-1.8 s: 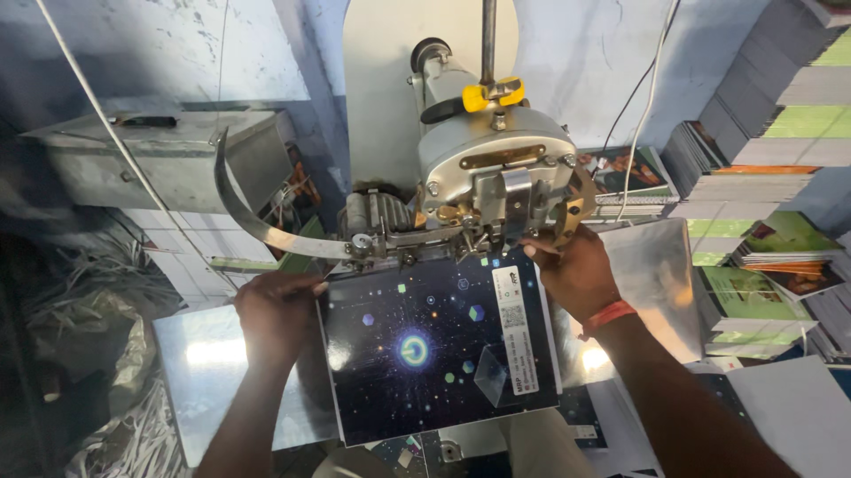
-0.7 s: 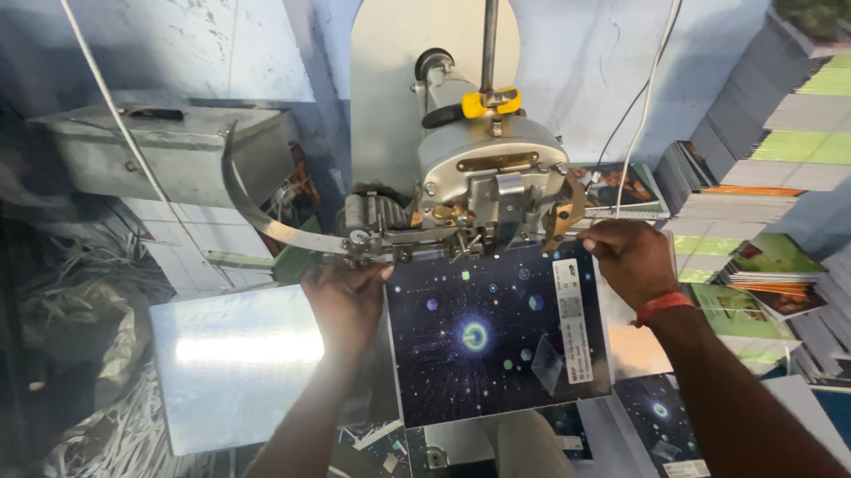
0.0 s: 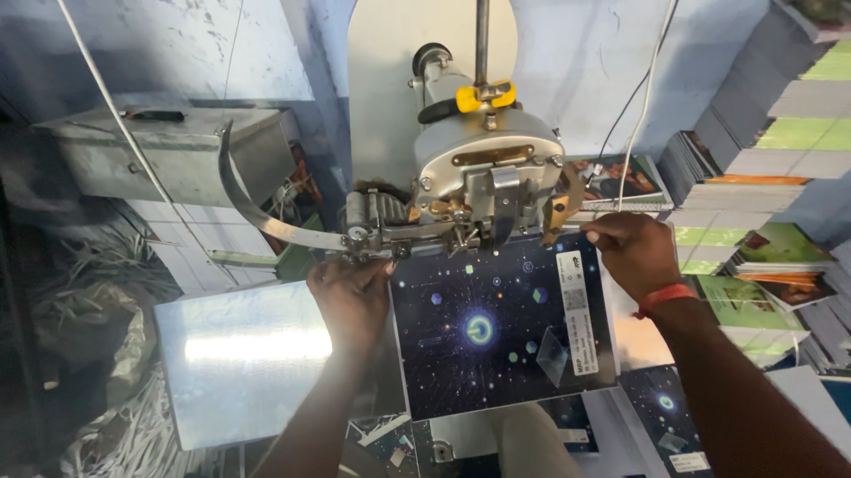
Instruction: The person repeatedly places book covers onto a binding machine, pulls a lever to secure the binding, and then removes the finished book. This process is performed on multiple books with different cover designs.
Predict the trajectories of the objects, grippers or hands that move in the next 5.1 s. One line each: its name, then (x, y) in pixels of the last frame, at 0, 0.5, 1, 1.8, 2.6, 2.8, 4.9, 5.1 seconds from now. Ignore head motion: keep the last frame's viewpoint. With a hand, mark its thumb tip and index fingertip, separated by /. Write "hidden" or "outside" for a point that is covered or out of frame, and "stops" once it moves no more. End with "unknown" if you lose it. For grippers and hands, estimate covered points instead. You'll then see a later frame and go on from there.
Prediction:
dark blue space-print notebook: (501, 325) (553, 322) (563, 318) (807, 274) (723, 416) (723, 416) hidden hidden
left hand: (387, 267)/(383, 258) (433, 272)/(433, 260) (449, 268)/(445, 259) (444, 291)/(438, 261) (440, 292)/(436, 258) (442, 292)/(437, 260) outside outside
right hand: (591, 231)/(586, 221) (636, 228)/(633, 220) (648, 227)/(640, 217) (783, 245)/(821, 236) (652, 248)/(660, 231) (562, 249)/(562, 238) (436, 346)/(443, 335) (285, 450)/(285, 426)

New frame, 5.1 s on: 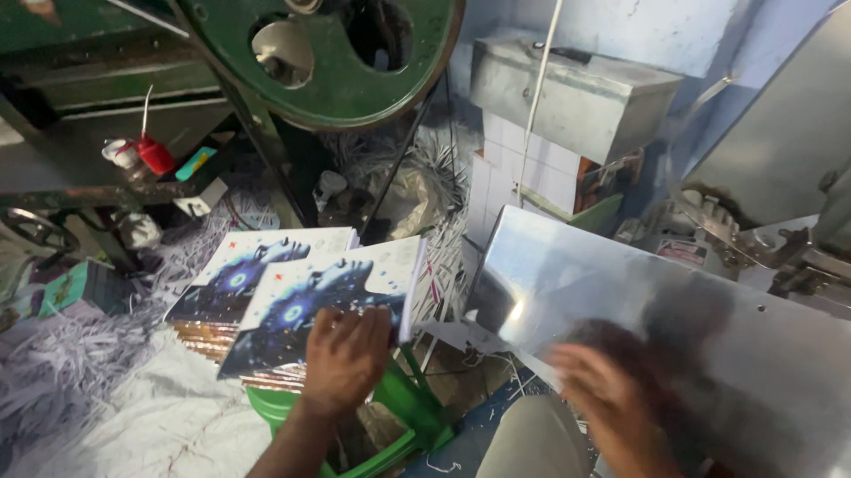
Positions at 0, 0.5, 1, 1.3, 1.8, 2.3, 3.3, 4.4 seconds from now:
dark blue space-print notebook: (326, 309) (454, 306) (626, 293) (711, 323) (764, 367) (667, 321) (530, 262) (564, 299)
left hand: (377, 332)/(382, 312) (486, 380)/(493, 346) (606, 289)/(613, 223) (700, 311)/(714, 259) (593, 292)/(602, 272) (513, 286)/(511, 260) (462, 223)/(460, 222) (500, 216)/(493, 203)
right hand: (573, 373)/(564, 355) (499, 307)/(491, 286) (709, 366)/(704, 334) (804, 408)/(803, 369) outside (822, 380)/(833, 324) (632, 282)/(614, 284) (642, 289)/(660, 247)

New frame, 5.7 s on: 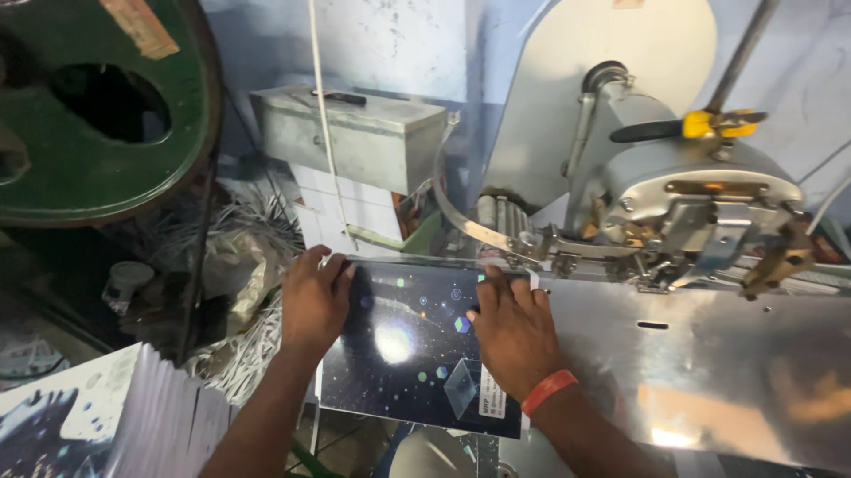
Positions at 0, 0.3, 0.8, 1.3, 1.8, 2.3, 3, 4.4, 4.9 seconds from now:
dark blue space-print notebook: (423, 345) (469, 346) (552, 352) (615, 364) (624, 370) (614, 368) (659, 375) (751, 382) (746, 384)
left hand: (351, 270)/(342, 258) (389, 281)/(381, 258) (455, 290)/(447, 258) (498, 294)/(493, 262) (488, 296)/(489, 269) (464, 298)/(476, 270) (509, 278)/(514, 273) (588, 297)/(591, 279) (590, 306)/(590, 278)
right hand: (470, 318)/(484, 291) (515, 316)/(529, 295) (615, 335)/(615, 319) (684, 297)/(681, 280) (691, 301)/(687, 281) (678, 304)/(675, 285) (736, 307)/(731, 290) (688, 307)/(682, 280) (696, 340)/(715, 286)

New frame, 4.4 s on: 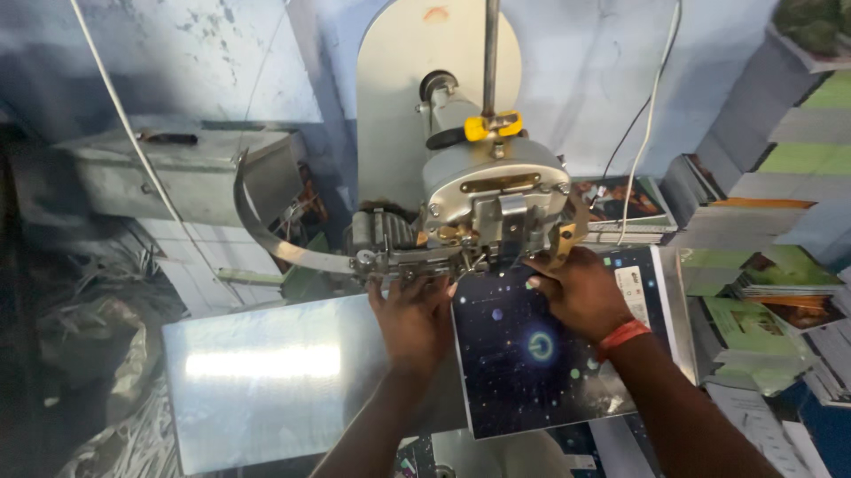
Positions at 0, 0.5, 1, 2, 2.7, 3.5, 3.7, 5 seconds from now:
dark blue space-print notebook: (565, 345) (566, 347) (814, 266) (760, 443) hidden hidden hidden hidden
purple space-print notebook: hidden hidden hidden hidden outside outside outside (245, 424)
left hand: (444, 294)/(445, 276) (446, 303)/(442, 276) (446, 323)/(441, 282) (447, 326)/(441, 283) (226, 391)/(210, 343) outside outside (261, 434)/(204, 381)
right hand: (530, 283)/(523, 260) (546, 310)/(554, 257) outside (534, 293)/(540, 294) (545, 276)/(550, 257) unknown

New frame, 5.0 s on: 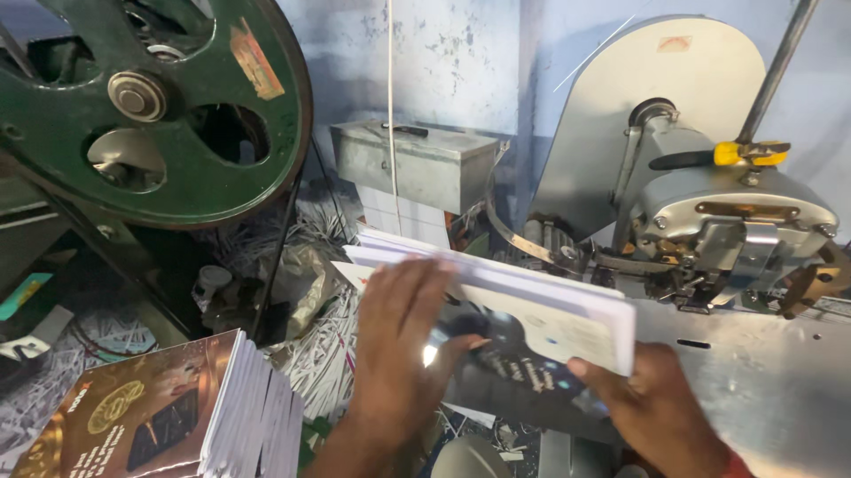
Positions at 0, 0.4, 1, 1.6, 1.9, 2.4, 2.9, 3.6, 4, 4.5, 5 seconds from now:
purple space-print notebook: (489, 332) (505, 343) (538, 358) (421, 289) (358, 283) (424, 330) (442, 336) (444, 341) (454, 332) (459, 334) (510, 346)
left hand: (474, 355)/(454, 298) (489, 351)/(466, 297) (379, 375)/(385, 343) (317, 335)/(307, 309) (250, 325)/(255, 318) (325, 282)/(327, 285) (371, 267)/(364, 269) (381, 277)/(368, 266) (381, 271)/(368, 263) (374, 284)/(375, 265) (410, 304)/(414, 273)
right hand: (574, 371)/(566, 347) (610, 381)/(606, 352) (639, 376)/(645, 323) (542, 377)/(539, 308) (473, 365)/(462, 328) (493, 296)/(488, 297) (546, 312)/(546, 295) (490, 311)/(493, 273) (476, 320)/(472, 284) (498, 317)/(494, 278) (543, 327)/(544, 284)

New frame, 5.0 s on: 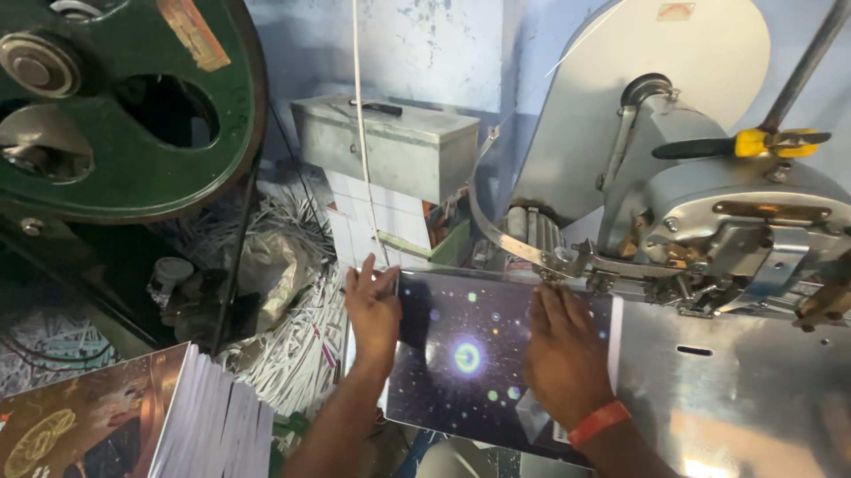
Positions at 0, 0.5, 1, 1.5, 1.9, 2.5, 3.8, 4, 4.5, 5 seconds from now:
purple space-print notebook: (499, 364) (549, 368) (578, 371) (590, 381) (590, 385) (647, 399) (751, 416) (756, 417) outside outside
left hand: (391, 304)/(396, 269) (446, 283)/(441, 270) (472, 280)/(472, 272) (485, 285)/(484, 276) (480, 288)/(478, 279) (528, 295)/(531, 288) (620, 318)/(620, 302) (622, 323)/(621, 301) (602, 339)/(599, 299) (606, 329)/(599, 299)
right hand: (535, 338)/(539, 292) (584, 342)/(599, 300) (644, 344)/(654, 313) (713, 319)/(712, 308) (714, 320)/(713, 310) (772, 329)/(776, 315) outside (768, 367)/(774, 318) outside outside

